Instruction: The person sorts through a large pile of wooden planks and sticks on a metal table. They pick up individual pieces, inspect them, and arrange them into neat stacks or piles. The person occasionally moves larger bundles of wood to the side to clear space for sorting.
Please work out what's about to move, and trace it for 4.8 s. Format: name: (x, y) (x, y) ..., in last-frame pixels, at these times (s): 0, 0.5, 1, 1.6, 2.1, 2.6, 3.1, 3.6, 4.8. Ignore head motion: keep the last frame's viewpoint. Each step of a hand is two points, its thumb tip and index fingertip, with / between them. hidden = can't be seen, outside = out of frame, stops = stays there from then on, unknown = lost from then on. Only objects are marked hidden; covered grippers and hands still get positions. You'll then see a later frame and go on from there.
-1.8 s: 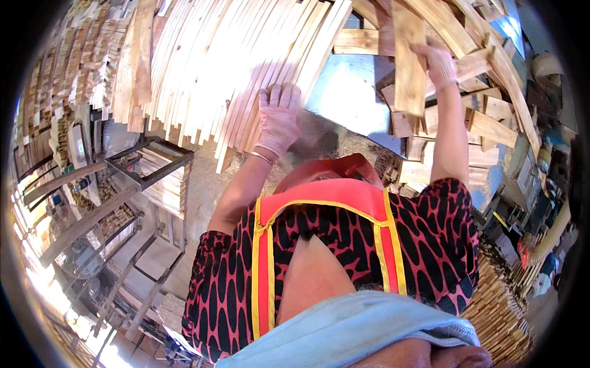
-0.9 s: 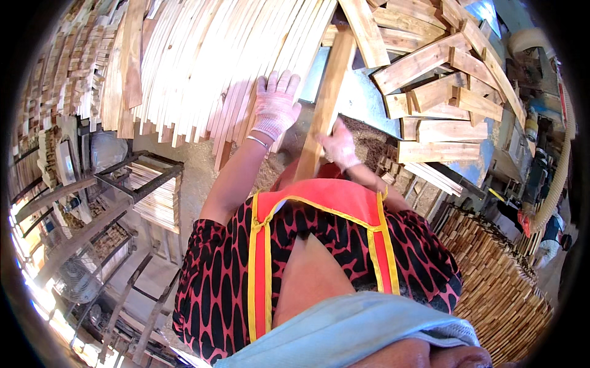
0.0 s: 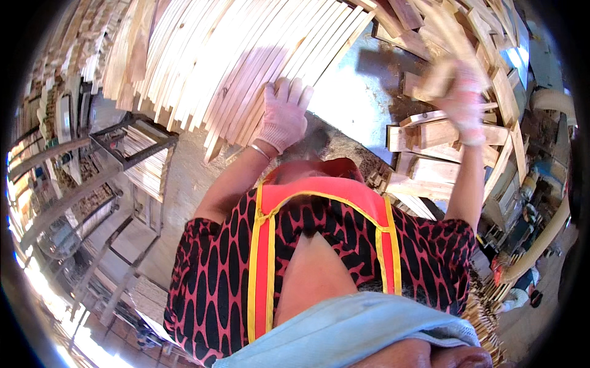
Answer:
bundle of pale wooden slats: (286, 60) (286, 60) (287, 80) (300, 77) (280, 95) (265, 122) (300, 167) (301, 219) (293, 201)
wide pinkish wooden plank: (441, 74) (405, 127) (337, 94) hidden hidden hidden hidden hidden hidden
left hand: (302, 113)/(309, 89) (301, 129)/(301, 100) (172, 119)/(172, 119) (219, 105)/(227, 101) (223, 88)/(229, 86) (196, 106)/(210, 102) (210, 121)/(229, 105) (270, 170)/(300, 167) (223, 102)/(231, 97)
right hand: (444, 83)/(449, 55) (438, 103)/(434, 96) (334, 69)/(346, 68) (362, 83)/(372, 84) (331, 109)/(345, 116) (291, 167)/(302, 156) (276, 240)/(307, 230) (256, 250)/(264, 245) (243, 177)/(246, 176)

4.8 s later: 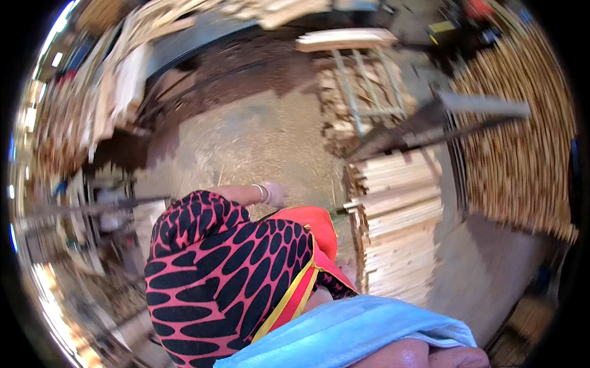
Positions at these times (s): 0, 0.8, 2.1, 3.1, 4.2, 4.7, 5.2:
knotty pale wooden plank: hidden outside (216, 5) (206, 9) (146, 28) hidden hidden
long yellowish wooden plank: hidden hidden hidden hidden (203, 2) outside (163, 23)
left hand: (284, 206)/(283, 197) (167, 122)/(167, 124) (136, 47)/(128, 41) (148, 44)/(138, 39) (160, 40)/(149, 34) (186, 23)/(187, 22) (154, 49)/(148, 46)
right hand: (346, 252)/(345, 250) (227, 77)/(237, 76) outside outside/(220, 0) outside outside (334, 23)/(335, 26)

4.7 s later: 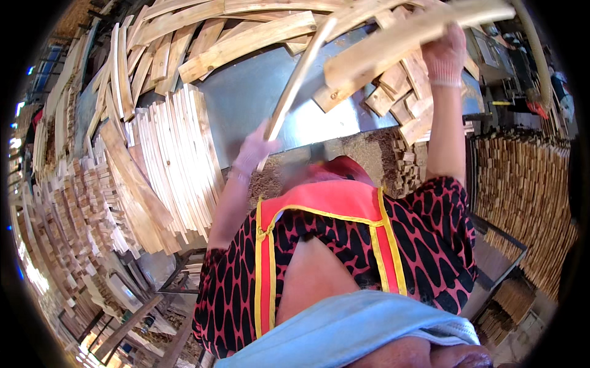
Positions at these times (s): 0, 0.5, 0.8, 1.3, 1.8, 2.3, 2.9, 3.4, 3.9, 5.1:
long yellowish wooden plank: (297, 83) (233, 122) (213, 117) (220, 153) (220, 153) hidden hidden hidden hidden hidden
thick pale wooden plank: (415, 39) (436, 169) (435, 175) (438, 145) (438, 145) hidden hidden hidden hidden hidden
wide yellowish wooden plank: (355, 78) (355, 78) (355, 78) (363, 80) (271, 120) (216, 133) hidden hidden hidden hidden
knotty tan wooden plank: hidden hidden hidden hidden hidden (230, 67) (248, 72) (222, 135) (216, 128) hidden
long tan wooden plank: hidden hidden hidden hidden hidden hidden hidden (316, 120) (298, 78) (215, 137)
left hand: (280, 142)/(273, 126) (234, 169)/(222, 161) (218, 161)/(200, 146) (329, 127)/(314, 103) (275, 179)/(263, 164) (241, 162)/(217, 147) (227, 170)/(208, 163) (230, 160)/(208, 152) (233, 173)/(221, 154) (230, 171)/(211, 151)
right hand: (450, 26)/(441, 12) (444, 162)/(442, 159) (435, 168)/(433, 169) (440, 151)/(438, 150) (426, 145)/(430, 134) (305, 110)/(302, 85) (273, 94)/(268, 83) (234, 188)/(241, 166) (295, 100)/(329, 83) (320, 97)/(317, 91)

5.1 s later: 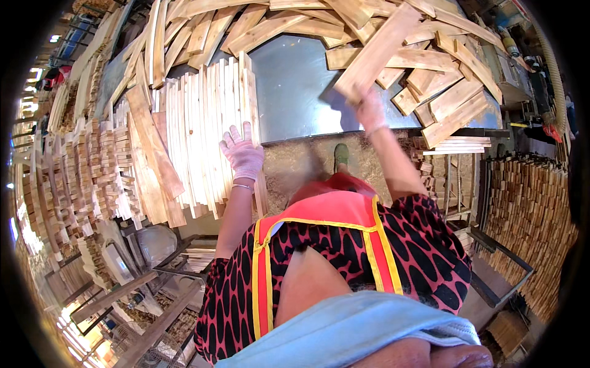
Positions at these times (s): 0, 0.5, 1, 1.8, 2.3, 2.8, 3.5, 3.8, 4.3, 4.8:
pinkish wooden plank: (378, 53) (257, 95) (257, 95) hidden hidden hidden hidden hidden hidden hidden
light wooden plank: hidden (345, 2) (313, 9) (374, 28) (338, 26) (323, 82) (263, 91) (263, 91) hidden hidden
narrow pale wooden plank: hidden hidden hidden hidden hidden hidden (382, 57) (382, 57) (314, 81) (269, 97)
left hand: (260, 145)/(243, 123) (262, 136)/(246, 115) (264, 138)/(246, 118) (266, 138)/(253, 116) (268, 138)/(253, 116) (271, 131)/(260, 111) (271, 131)/(257, 112) (273, 130)/(263, 109) (285, 125)/(264, 106) (277, 130)/(270, 110)
right hand: (357, 84)/(354, 79) (284, 91)/(279, 78) (319, 35)/(328, 13) (377, 64)/(393, 47) (328, 21)/(340, 9) (321, 107)/(322, 85) (269, 42)/(267, 18) (318, 46)/(313, 23) (296, 73)/(310, 55) (291, 46)/(285, 23)

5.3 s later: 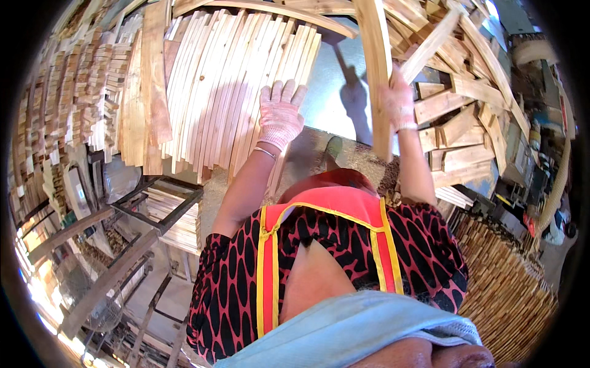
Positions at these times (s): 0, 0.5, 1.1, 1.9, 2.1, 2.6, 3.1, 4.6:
long light wooden plank: (376, 74) (306, 88) hidden hidden hidden hidden hidden hidden
flat tan wooden board: (286, 11) (286, 11) (343, 28) (241, 10) stops
wide pale wooden board: hidden hidden hidden (367, 52) (387, 64) (457, 101) (457, 101) hidden
whitish wooden plank: hidden (424, 71) (424, 71) (424, 71) (424, 71) (424, 71) (367, 117) hidden
left hand: (300, 114)/(301, 87) (307, 116)/(297, 91) (299, 122)/(298, 97) (306, 123)/(306, 97) (303, 125)/(303, 98) (310, 129)/(306, 97) (322, 123)/(312, 92) (321, 127)/(314, 98)
right hand: (381, 83)/(387, 65) (313, 119)/(312, 109) (399, 76)/(396, 71) (366, 36)/(363, 36) (369, 34)/(366, 31) (362, 76)/(376, 64) (325, 159)/(346, 132) (412, 91)/(427, 79)

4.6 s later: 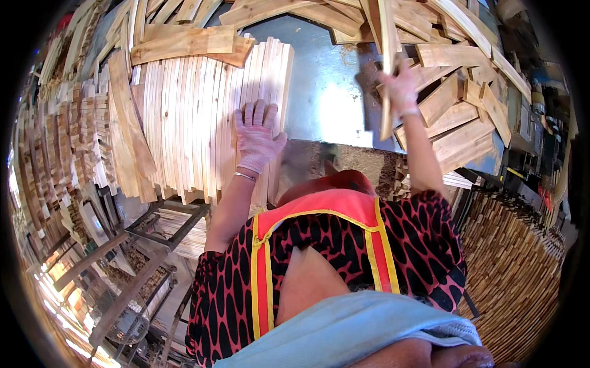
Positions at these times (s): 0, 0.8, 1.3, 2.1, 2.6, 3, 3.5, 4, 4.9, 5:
slim tan wooden plank: (387, 66) (291, 100) hidden hidden hidden hidden hidden hidden hidden hidden
slim pale wooden plank: hidden (367, 39) (295, 95) hidden hidden hidden hidden hidden hidden hidden
slim pale wooden plank: hidden hidden hidden (318, 93) (299, 103) hidden hidden hidden hidden hidden
knotty yellowish wooden plank: hidden hidden hidden (423, 74) (387, 82) (307, 100) hidden hidden hidden hidden
golden wooden plank: hidden hidden hidden hidden hidden hidden (348, 47) (338, 114) (308, 97) (308, 97)
thin light wooden plank: hidden hidden hidden hidden hidden hidden hidden hidden (371, 67) (359, 96)
left hand: (283, 134)/(271, 107) (291, 128)/(280, 101) (299, 121)/(285, 95) (297, 125)/(280, 99) (301, 122)/(294, 94) (312, 118)/(291, 91) (306, 114)/(296, 89) (314, 119)/(298, 95) (311, 129)/(303, 104) (316, 125)/(303, 101)
right hand: (377, 74)/(393, 56) (360, 57)/(372, 36) (308, 134)/(297, 127) (311, 141)/(317, 121) (387, 88)/(401, 74) (321, 127)/(313, 118) (392, 55)/(374, 19) (333, 109)/(341, 119) (356, 57)/(362, 24) (351, 92)/(363, 65)

